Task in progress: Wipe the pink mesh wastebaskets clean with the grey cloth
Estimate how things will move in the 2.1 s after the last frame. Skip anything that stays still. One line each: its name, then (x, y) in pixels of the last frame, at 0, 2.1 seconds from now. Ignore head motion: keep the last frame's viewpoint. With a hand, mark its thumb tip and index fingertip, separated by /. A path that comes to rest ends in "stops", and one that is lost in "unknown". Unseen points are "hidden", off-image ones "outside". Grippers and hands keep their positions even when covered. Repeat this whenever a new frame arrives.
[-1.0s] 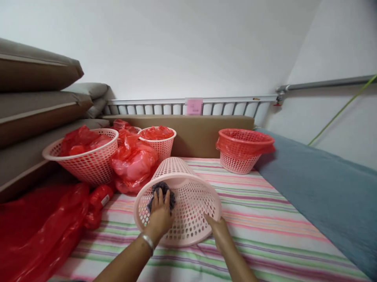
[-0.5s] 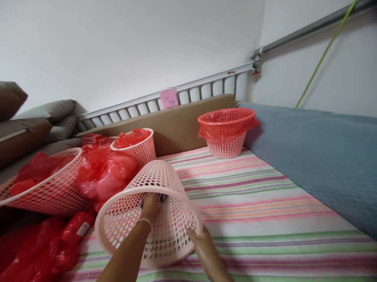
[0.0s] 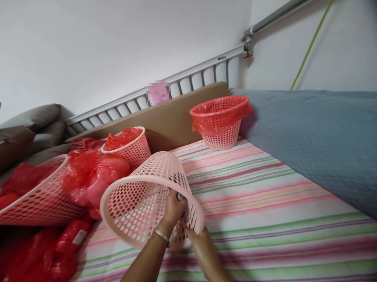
pink mesh wastebasket: (155, 200) (155, 211)
grey cloth: (181, 201) (179, 208)
left hand: (184, 200)/(186, 190) (183, 218)/(187, 203)
right hand: (186, 225)/(184, 220) (193, 223)/(194, 202)

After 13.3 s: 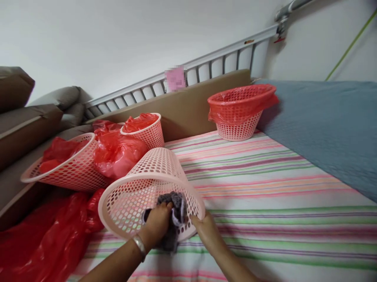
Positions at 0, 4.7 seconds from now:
right hand: (192, 215)/(187, 202) (189, 226)/(183, 198)

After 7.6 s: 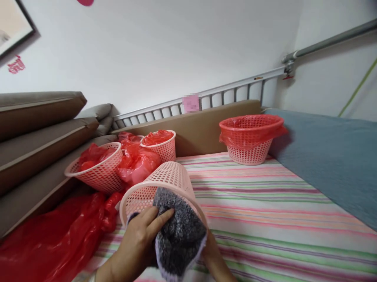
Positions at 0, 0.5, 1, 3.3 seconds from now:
pink mesh wastebasket: (164, 200) (175, 215) (174, 215) (194, 229)
grey cloth: (177, 233) (160, 191) (137, 200) (149, 249)
left hand: (162, 230)/(173, 211) (146, 190)/(155, 180) (128, 203)/(133, 199) (150, 240)/(151, 237)
right hand: (191, 223)/(189, 211) (196, 237)/(195, 229) (200, 229)/(205, 213) (239, 239)/(239, 230)

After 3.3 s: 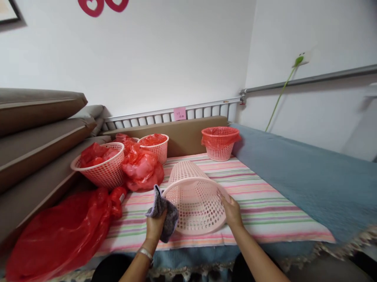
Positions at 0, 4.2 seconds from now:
pink mesh wastebasket: (192, 197) (190, 170)
grey cloth: (164, 213) (133, 203)
left hand: (165, 206)/(163, 207) (103, 218)/(104, 204)
right hand: (218, 194)/(218, 193) (203, 173)/(205, 172)

